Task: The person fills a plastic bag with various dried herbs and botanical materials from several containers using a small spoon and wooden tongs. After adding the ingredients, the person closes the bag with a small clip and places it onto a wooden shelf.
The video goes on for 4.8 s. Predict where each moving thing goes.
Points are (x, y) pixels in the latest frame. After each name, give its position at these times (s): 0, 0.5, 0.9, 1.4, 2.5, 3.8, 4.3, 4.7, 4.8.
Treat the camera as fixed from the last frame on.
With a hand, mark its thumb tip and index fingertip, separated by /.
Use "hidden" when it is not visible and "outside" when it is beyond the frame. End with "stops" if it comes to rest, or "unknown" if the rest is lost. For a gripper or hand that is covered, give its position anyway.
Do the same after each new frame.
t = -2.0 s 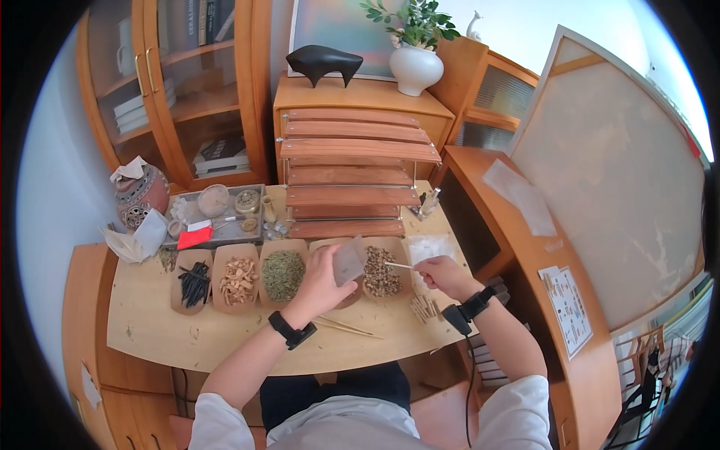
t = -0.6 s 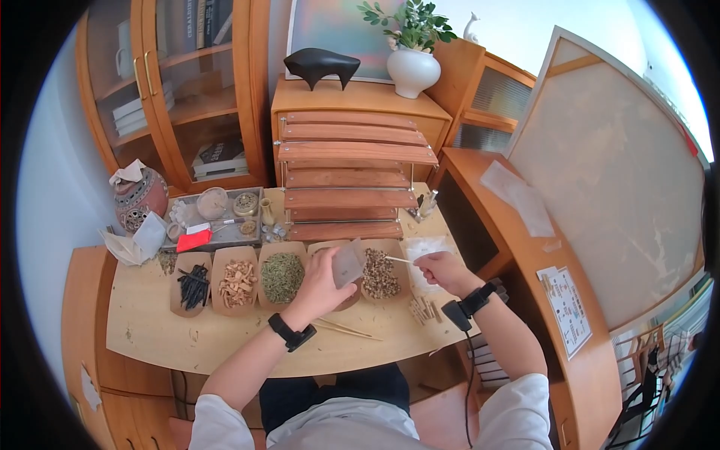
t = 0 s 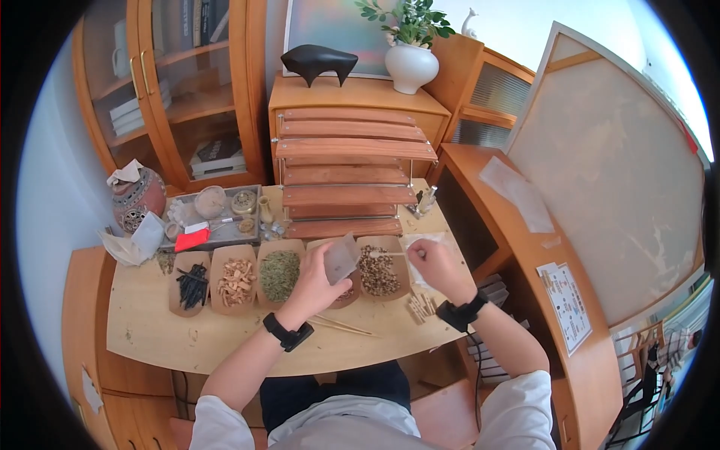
small white spoon: (397, 254) (398, 252) (403, 248) (398, 264) (416, 247) (407, 239) (397, 267) (399, 254) (394, 247)
right hand: (411, 254)/(411, 254) (409, 253)/(409, 253) (415, 247)/(414, 247) (406, 263)/(405, 266) (428, 245)/(429, 247) (422, 241)/(423, 242) (405, 266)/(403, 272) (413, 255)/(410, 261) (411, 249)/(409, 255)

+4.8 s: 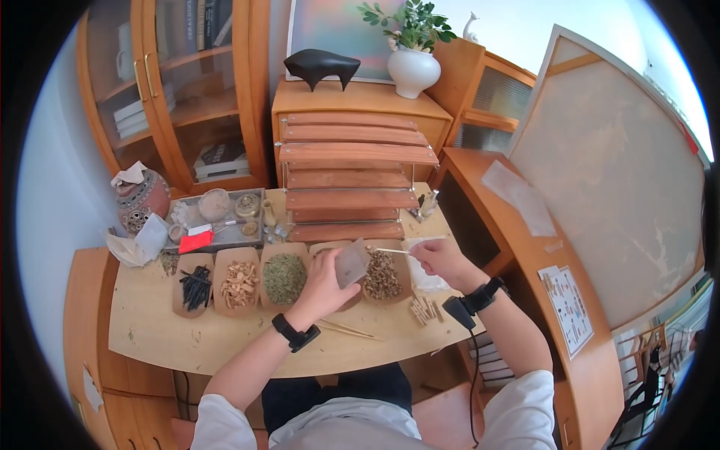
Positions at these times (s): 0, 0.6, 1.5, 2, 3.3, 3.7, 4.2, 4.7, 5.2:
translucent plastic bag: (352, 263) hidden hidden (347, 263) (345, 259) (313, 246) (343, 263) (349, 268) (349, 267)
small white spoon: (396, 251) (404, 273) (393, 248) (398, 269) (417, 273) (406, 274) (409, 278) (400, 275) (385, 261)
right hand: (413, 252)/(411, 258) (413, 271)/(415, 274) (415, 248)/(414, 249) (406, 268)/(405, 271) (431, 275)/(433, 275) (416, 275)/(415, 274) (421, 277)/(420, 287) (414, 276)/(410, 283) (409, 257)/(404, 267)

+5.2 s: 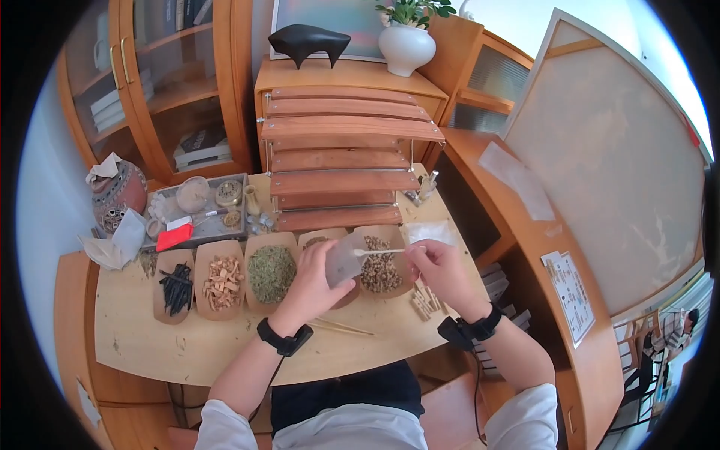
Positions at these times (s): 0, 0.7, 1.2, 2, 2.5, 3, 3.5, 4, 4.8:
translucent plastic bag: (344, 259) (343, 258) (342, 257) (340, 256) (339, 257) (338, 257) (337, 255) (330, 256) (349, 376)
small white spoon: (386, 251) (398, 260) (386, 247) (400, 265) (383, 247) (386, 269) (394, 259) (404, 268) (402, 270)
right hand: (414, 246)/(407, 257) (412, 258)/(409, 267) (412, 245)/(406, 254) (414, 263)/(410, 272) (410, 246)/(405, 256) (406, 270)/(406, 267) (410, 259)/(411, 260) (420, 275)/(423, 263) (379, 380)/(369, 371)

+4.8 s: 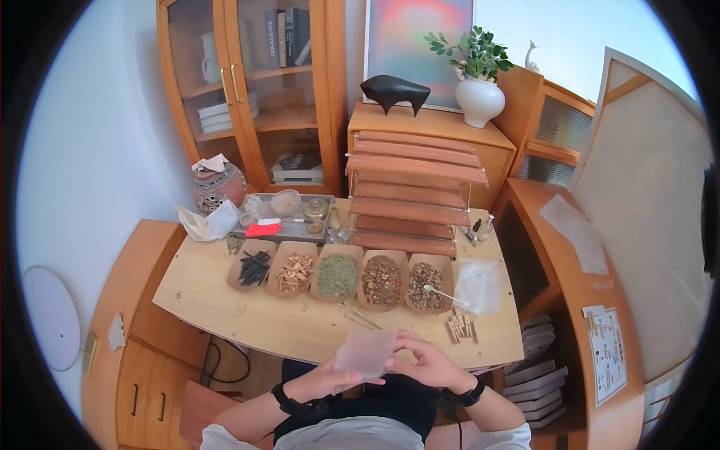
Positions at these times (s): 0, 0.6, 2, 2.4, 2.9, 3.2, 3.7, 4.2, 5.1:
translucent plastic bag: (366, 353) (411, 338) (400, 329) (341, 364) (350, 335) (370, 342) (373, 354) (377, 357) (378, 341)
left hand: (361, 375)/(379, 343) (266, 440)/(261, 443) (246, 392)/(246, 399) (322, 338)/(355, 343) (335, 327)/(339, 308) (356, 354)/(343, 310) (370, 379)/(366, 330) (360, 348)/(374, 342) (349, 320)/(380, 328)
right hand: (388, 364)/(384, 355) (433, 350)/(434, 343) (422, 341)/(421, 335) (364, 362)/(358, 357) (350, 351)/(371, 315) (382, 338)/(379, 325) (388, 346)/(384, 338) (387, 351)/(388, 332) (377, 357)/(369, 344)

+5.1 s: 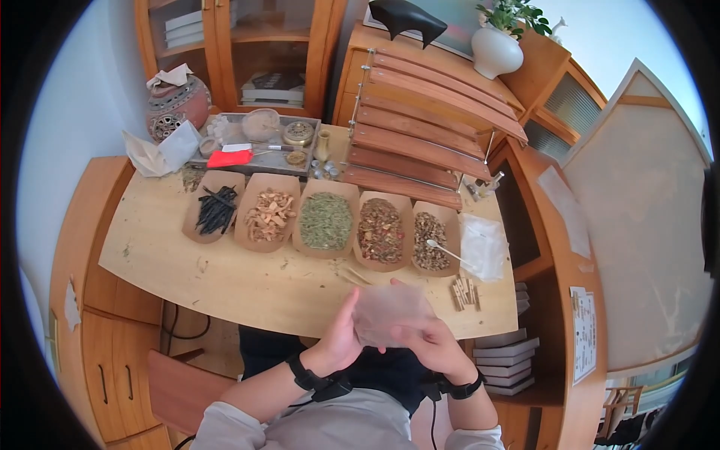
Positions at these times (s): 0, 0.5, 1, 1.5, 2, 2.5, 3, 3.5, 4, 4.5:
translucent plastic bag: (391, 315) (375, 293) (381, 290) (390, 285) (407, 244) (412, 227) (414, 230) (410, 229) (399, 222) (401, 224)
small white spoon: (448, 252) (448, 252) (463, 253) (444, 243) (472, 248) (452, 250) (483, 226) (460, 222) (460, 237) (460, 235)
left hand: (353, 287)/(390, 296) (341, 281)/(373, 281) (353, 291)/(377, 281) (367, 283)/(388, 277) (385, 230)/(393, 232) (390, 216)/(403, 219) (391, 218)/(410, 222) (387, 219)/(407, 223) (379, 218)/(396, 218) (381, 217)/(398, 220)
right hand: (393, 337)/(383, 321) (480, 269)/(487, 262) (484, 258)/(484, 256) (467, 249)/(463, 246) (494, 249)/(492, 250) (472, 252)/(467, 259) (506, 231)/(500, 238) (495, 226)/(488, 230) (476, 237)/(470, 240) (480, 239)/(474, 245)

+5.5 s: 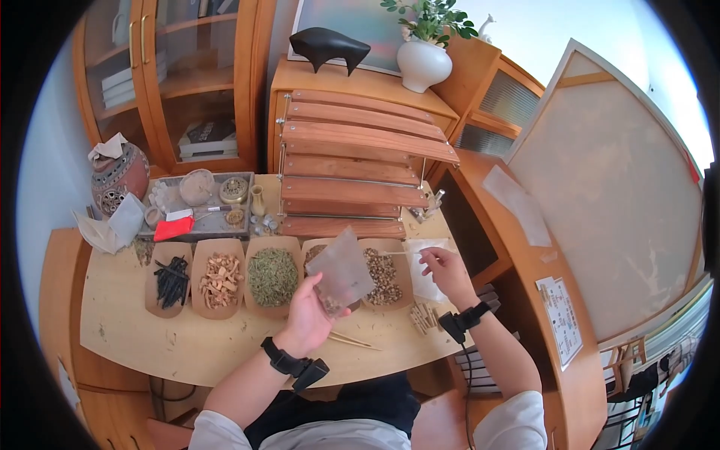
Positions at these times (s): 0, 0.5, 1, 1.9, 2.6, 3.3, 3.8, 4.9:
translucent plastic bag: (340, 270) (341, 271) (344, 272) (324, 259) (318, 248) (331, 258) (323, 229) (326, 259)
small white spoon: (403, 252) (397, 269) (406, 251) (393, 221) (378, 212) (367, 228) (371, 226) (366, 245)
left hand: (319, 273)/(335, 266) (319, 272)/(337, 267) (322, 274)/(340, 268) (305, 273)/(319, 260) (309, 269)/(313, 246) (310, 265)/(326, 249) (286, 253)/(306, 235) (315, 262)/(322, 246)
right hand: (425, 254)/(421, 256) (415, 268)/(411, 274) (433, 251)/(428, 257) (428, 223)/(422, 235) (405, 191)/(409, 202) (351, 236)/(346, 221) (354, 229)/(355, 230) (351, 261)/(349, 244)

